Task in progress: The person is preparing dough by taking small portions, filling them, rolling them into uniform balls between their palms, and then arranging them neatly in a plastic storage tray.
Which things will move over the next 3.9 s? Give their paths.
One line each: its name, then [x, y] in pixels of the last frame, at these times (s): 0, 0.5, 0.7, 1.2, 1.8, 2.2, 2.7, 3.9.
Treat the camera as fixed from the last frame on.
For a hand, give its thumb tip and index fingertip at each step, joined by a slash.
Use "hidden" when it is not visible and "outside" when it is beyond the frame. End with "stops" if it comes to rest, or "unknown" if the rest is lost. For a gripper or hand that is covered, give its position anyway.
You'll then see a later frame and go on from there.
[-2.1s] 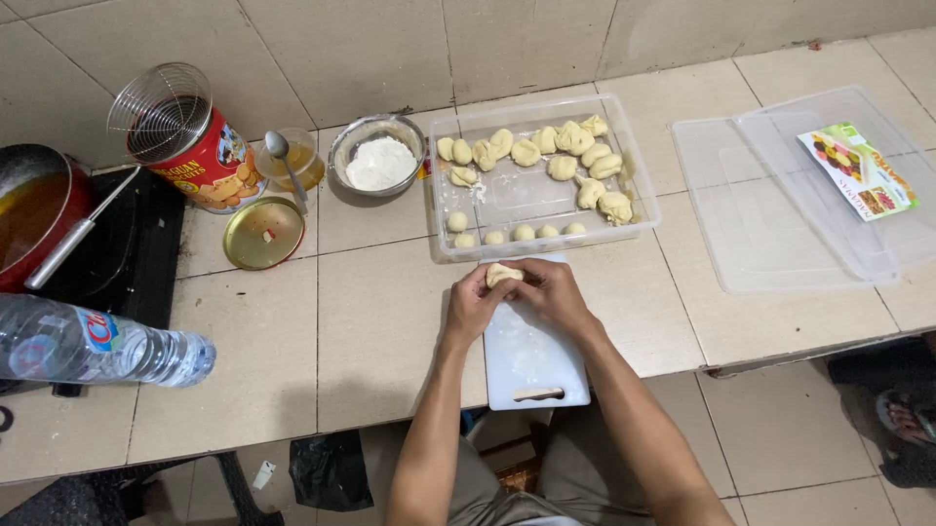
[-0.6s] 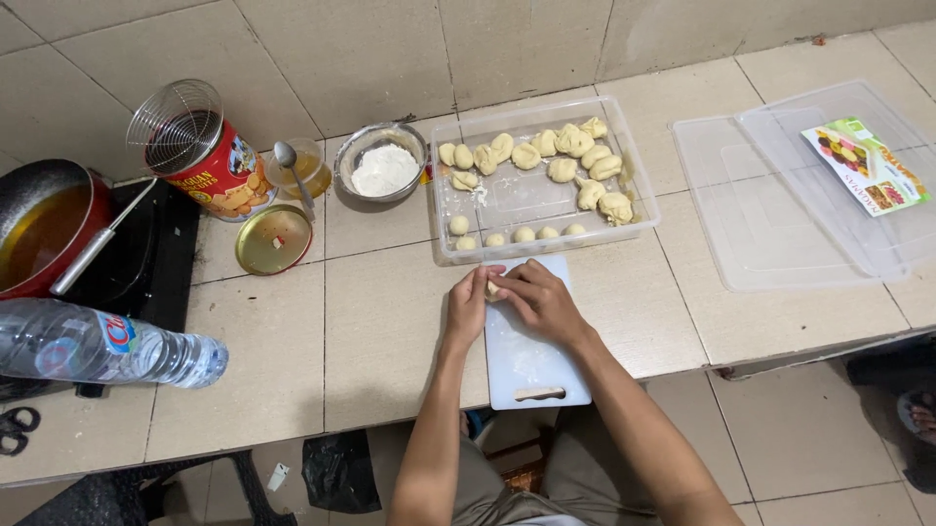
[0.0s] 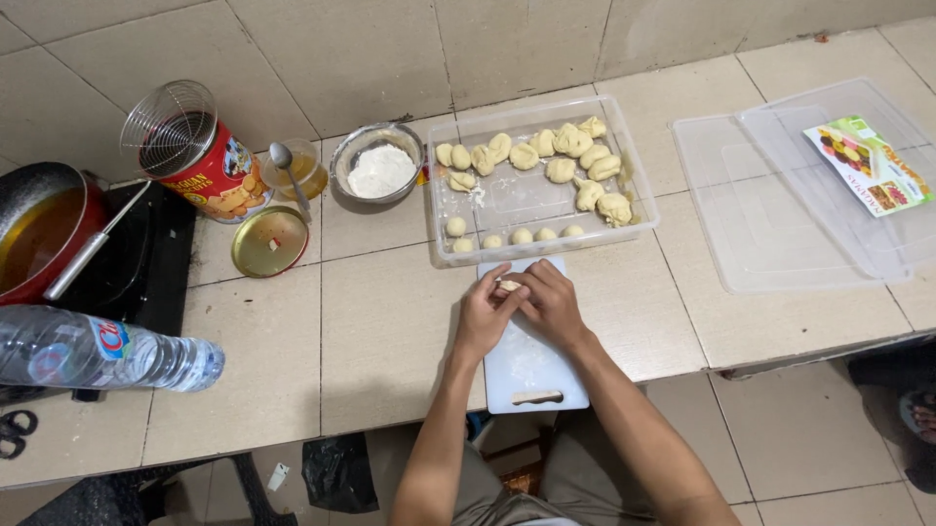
pale yellow dough piece: [509, 285] [500, 288] [501, 285] [487, 293] [490, 292] [489, 301] [491, 284] [492, 297]
left hand: [528, 293]/[513, 268] [498, 287]/[499, 306] [511, 281]/[494, 298] [489, 286]/[484, 301] [503, 298]/[499, 278] [505, 309]/[487, 275] [504, 292]/[495, 295] [491, 299]/[500, 288]
right hand: [503, 289]/[504, 280] [492, 302]/[498, 284] [496, 294]/[512, 301] [482, 316]/[493, 290] [495, 293]/[500, 295] [486, 315]/[504, 306] [486, 303]/[509, 302] [492, 307]/[504, 304]

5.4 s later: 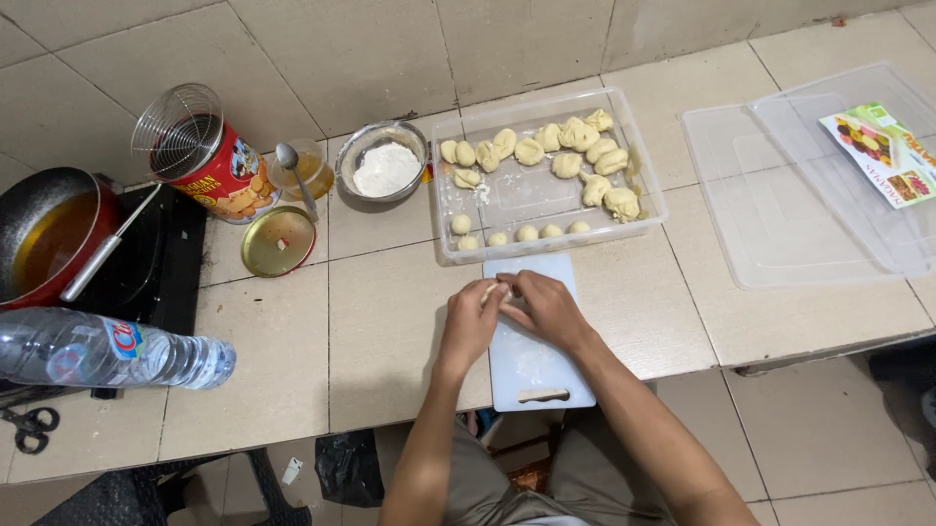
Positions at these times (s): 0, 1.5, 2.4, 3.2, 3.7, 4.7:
left hand: [503, 286]/[508, 287] [509, 295]/[504, 278] [497, 291]/[498, 279] [491, 282]/[490, 268] [500, 283]/[495, 267] [502, 283]/[512, 279]

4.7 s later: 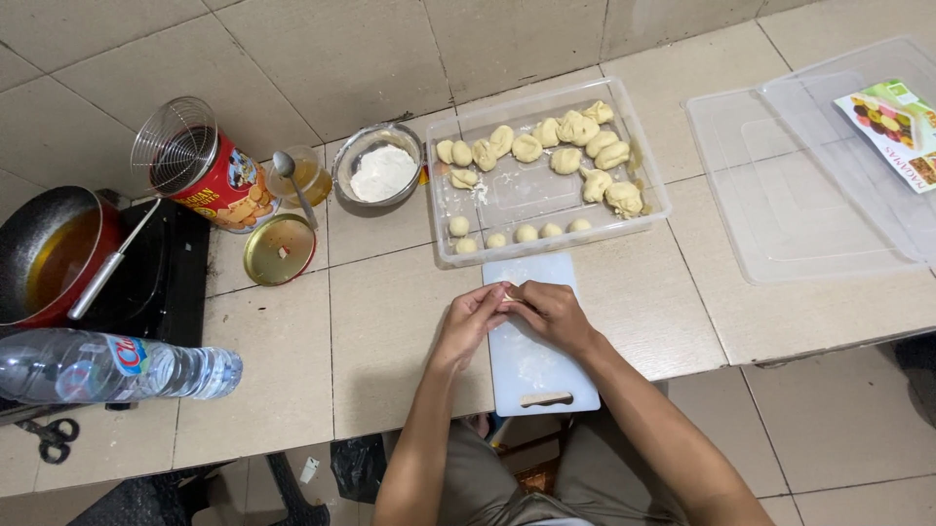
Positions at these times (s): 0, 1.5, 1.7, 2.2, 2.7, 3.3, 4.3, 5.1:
pale yellow dough piece: [507, 297] [548, 301] [548, 304] [484, 326] [493, 337] hidden hidden [498, 355]
left hand: [499, 288]/[510, 282] [466, 312]/[489, 313] [468, 316]/[491, 316] [448, 302]/[483, 277] [458, 298]/[509, 305] [430, 313]/[481, 273] [407, 333]/[444, 252] [424, 365]/[440, 275]
right hand: [501, 300]/[509, 302] [543, 266]/[542, 241] [546, 263]/[532, 272] [523, 338]/[497, 309] [501, 362]/[473, 291] [567, 281]/[532, 321] [517, 361]/[489, 272] [503, 376]/[467, 299]

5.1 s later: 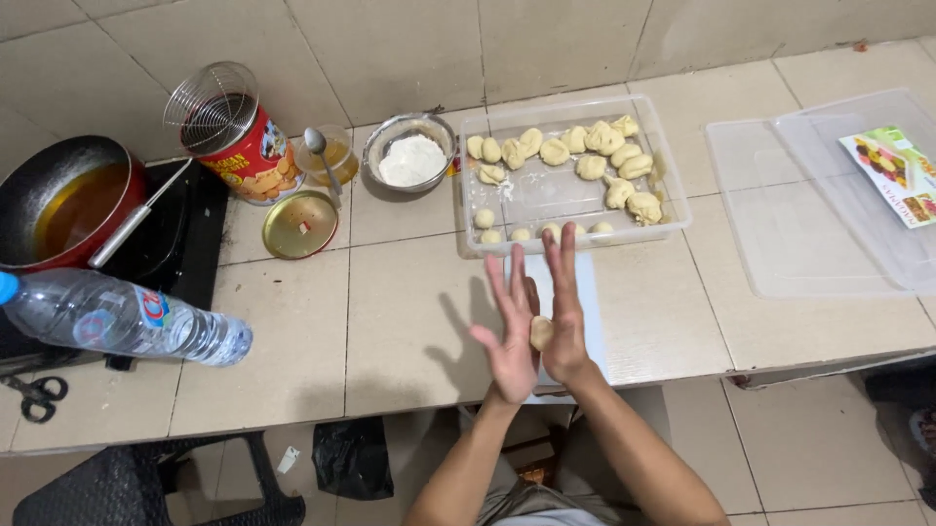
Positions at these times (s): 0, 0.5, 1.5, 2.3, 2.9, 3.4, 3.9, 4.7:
pale yellow dough piece: [541, 332] [546, 331] [567, 315] [536, 331] [547, 329] [533, 338] [564, 333] [541, 310]
left hand: [470, 335]/[484, 253] [454, 323]/[484, 246] [519, 323]/[561, 263] [479, 317]/[511, 244] [483, 324]/[514, 248] [439, 336]/[461, 238] [506, 339]/[573, 263] [530, 301]/[546, 281]
right hand: [546, 351]/[515, 276] [597, 317]/[576, 234] [668, 278]/[636, 195] [583, 323]/[541, 240] [630, 309]/[583, 204] [585, 356]/[528, 261] [650, 327]/[643, 223] [582, 303]/[563, 252]

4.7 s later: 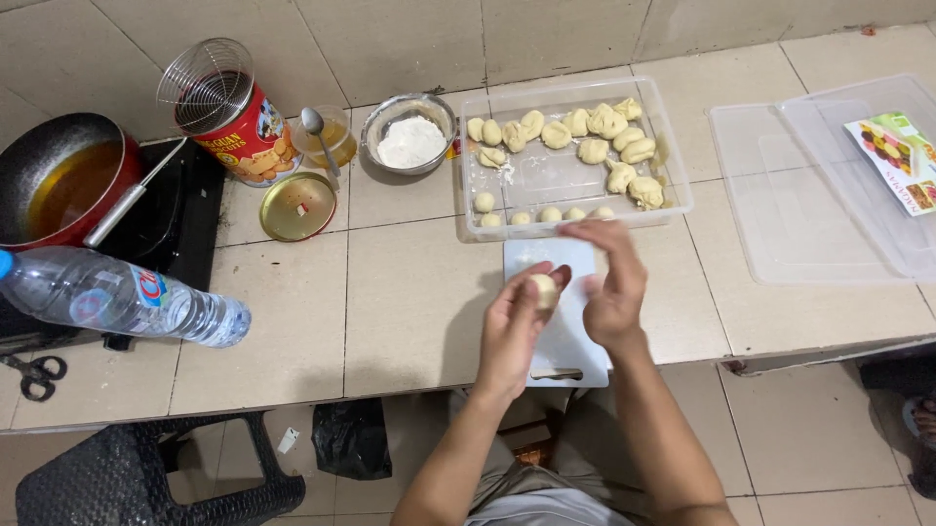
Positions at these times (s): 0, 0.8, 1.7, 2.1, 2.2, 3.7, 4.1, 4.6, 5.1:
pale yellow dough piece: [543, 291] [545, 286] [541, 288] [541, 298] [548, 299] [535, 308] [533, 308] [535, 300] [538, 317]
left hand: [532, 281]/[548, 262] [531, 283]/[546, 257] [545, 304]/[544, 261] [553, 307]/[558, 280] [558, 312]/[553, 270] [535, 301]/[552, 281] [534, 308]/[546, 272] [519, 297]/[538, 267] [543, 323]/[549, 288]
right hand: [585, 282]/[566, 231] [537, 301]/[546, 276] [551, 299]/[547, 287] [552, 313]/[545, 278] [555, 309]/[548, 280] [536, 319]/[536, 307] [538, 321]/[543, 292] [544, 300]/[544, 273] [532, 331]/[520, 301]

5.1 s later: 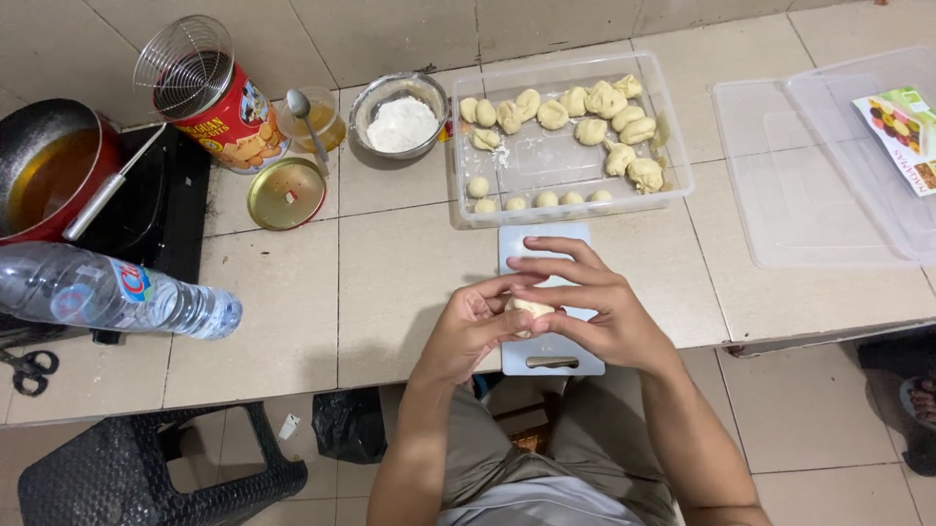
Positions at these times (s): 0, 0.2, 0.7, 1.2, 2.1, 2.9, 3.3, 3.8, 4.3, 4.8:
pale yellow dough piece: [531, 311] [523, 313] [527, 306] [519, 296] [538, 324] [527, 340] [501, 291] [521, 302] [521, 312] [530, 306]
left hand: [536, 316]/[542, 279] [516, 292]/[544, 279] [515, 296]/[525, 283] [504, 289]/[516, 270] [541, 326]/[555, 285] [522, 321]/[534, 310] [485, 277]/[499, 245] [497, 290]/[510, 249] [515, 292]/[517, 256] [520, 294]/[468, 235]
right hand: [525, 326]/[511, 296] [521, 315]/[517, 297] [504, 327]/[505, 277] [520, 313]/[528, 303] [543, 337]/[530, 313] [515, 333]/[506, 317] [495, 329]/[500, 275] [516, 322]/[537, 275] [514, 336]/[512, 291] [542, 330]/[534, 260]

